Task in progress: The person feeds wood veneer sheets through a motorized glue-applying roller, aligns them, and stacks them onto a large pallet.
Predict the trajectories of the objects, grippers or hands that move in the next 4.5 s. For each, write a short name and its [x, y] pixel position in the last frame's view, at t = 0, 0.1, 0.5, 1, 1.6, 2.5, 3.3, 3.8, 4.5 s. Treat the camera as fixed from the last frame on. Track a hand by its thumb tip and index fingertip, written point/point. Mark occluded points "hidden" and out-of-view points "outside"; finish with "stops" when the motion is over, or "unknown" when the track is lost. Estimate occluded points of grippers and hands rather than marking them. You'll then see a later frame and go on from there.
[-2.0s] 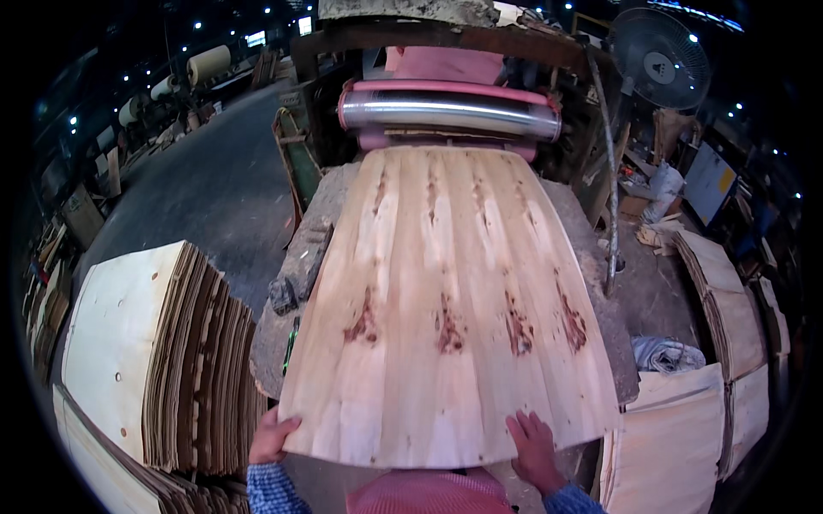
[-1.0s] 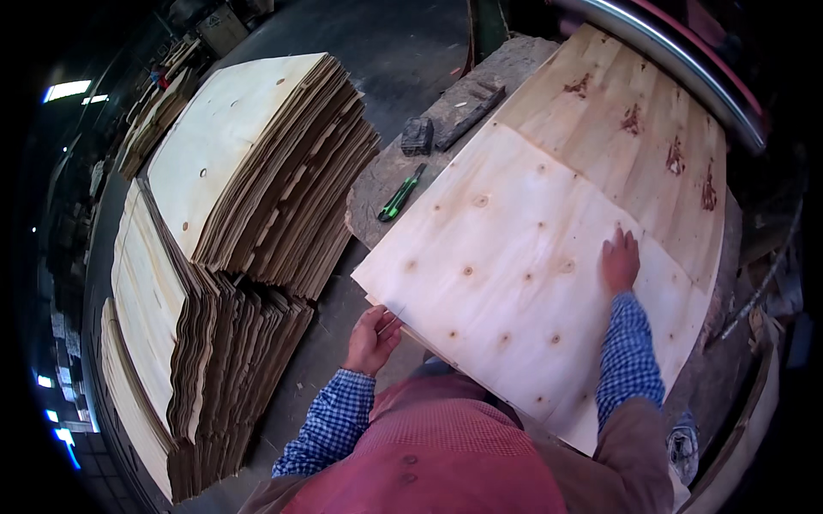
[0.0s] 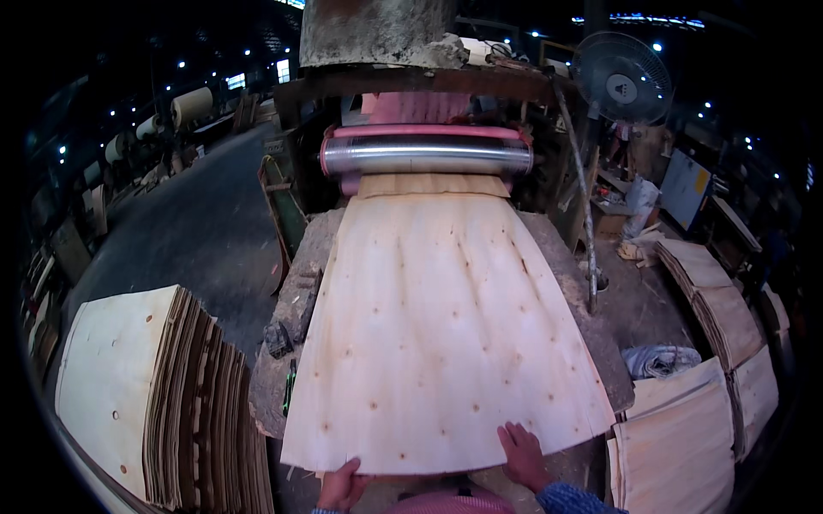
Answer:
pale veneer sheet with small knots and streaks: [440, 315] [439, 317] [440, 283] [432, 252] [433, 210] [433, 210] hidden hidden hidden
pale veneer sheet with small knots: hidden hidden [438, 456] [442, 407] [437, 343] [439, 304] [428, 249] [422, 217] [422, 217]
wavy veneer sheet with brown splits: hidden hidden hidden hidden hidden hidden [429, 387] [385, 346] [419, 320]
left hand: [354, 459]/[352, 444] [345, 473]/[349, 464] [338, 432]/[342, 427] [298, 452]/[303, 454] [327, 468]/[331, 457] [328, 453]/[332, 445] [311, 445]/[308, 447] [312, 436]/[304, 438] [286, 439]/[287, 433]
right hand: [507, 460]/[502, 431] [516, 470]/[509, 442] [497, 425]/[487, 396] [474, 335]/[469, 313] [476, 460]/[483, 432] [505, 463]/[499, 430] [475, 327]/[475, 308] [492, 442]/[491, 421] [490, 480]/[495, 448]

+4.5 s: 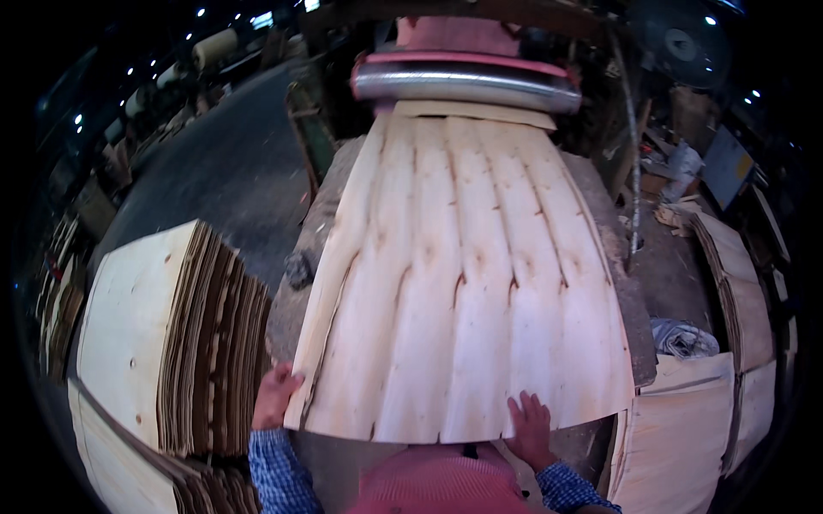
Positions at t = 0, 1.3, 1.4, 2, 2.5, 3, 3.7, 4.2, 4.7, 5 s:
wavy veneer sheet with brown splits: [465, 257] [506, 138] [488, 121] [488, 121] [488, 121] hidden hidden hidden hidden hidden
pale veneer sheet with four long cracks: hidden [480, 305] [480, 305] [481, 257] [477, 249] [475, 248] [450, 237] [442, 242] [475, 253] [479, 254]
left hand: [301, 377]/[303, 371] [346, 426]/[349, 428] [341, 424]/[345, 424] [361, 399]/[371, 396] [374, 404]/[369, 396] [371, 401]/[367, 392] [380, 394]/[380, 390] [374, 391]/[378, 388] [363, 396]/[373, 392] [359, 397]/[368, 393]
right hand: [502, 437]/[513, 404] [484, 293]/[495, 274] [482, 318]/[490, 298] [499, 388]/[507, 368] [499, 386]/[506, 365] [499, 388]/[507, 367] [506, 381]/[513, 360] unknown

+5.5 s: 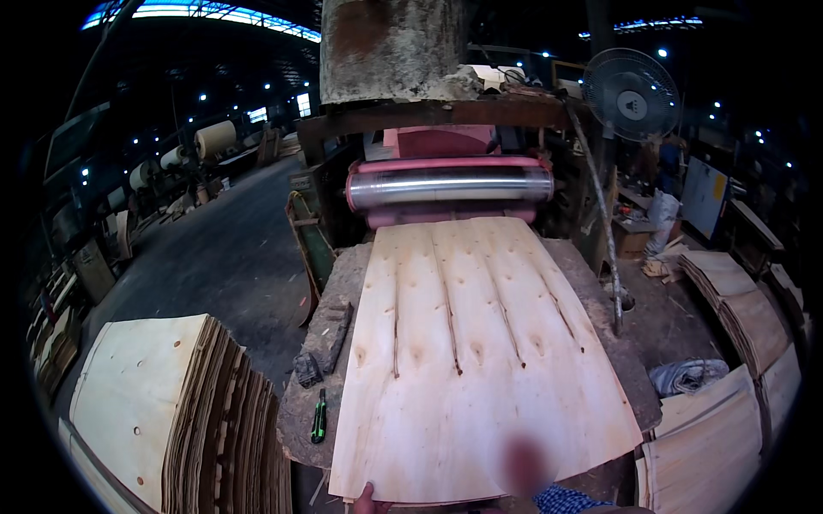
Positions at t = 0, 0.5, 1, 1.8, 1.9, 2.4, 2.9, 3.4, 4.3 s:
pale veneer sheet with four long cracks: [471, 347] [471, 346] [476, 344] [511, 337] [514, 336] [513, 332] [511, 337] [530, 329] [530, 329]
left hand: [368, 485]/[379, 481] [367, 485]/[377, 480] [372, 487]/[383, 485] [341, 495]/[348, 501] [350, 493]/[360, 498] [362, 492]/[378, 486] [355, 491]/[368, 486] [355, 487]/[357, 498] [348, 490]/[354, 495]
right hand: [505, 462]/[509, 442] [506, 464]/[511, 449] [509, 458]/[512, 448] [595, 408]/[607, 393] [596, 407]/[607, 393] [591, 407]/[605, 399] [587, 416]/[601, 401] [582, 420]/[595, 404] [580, 421]/[593, 404]

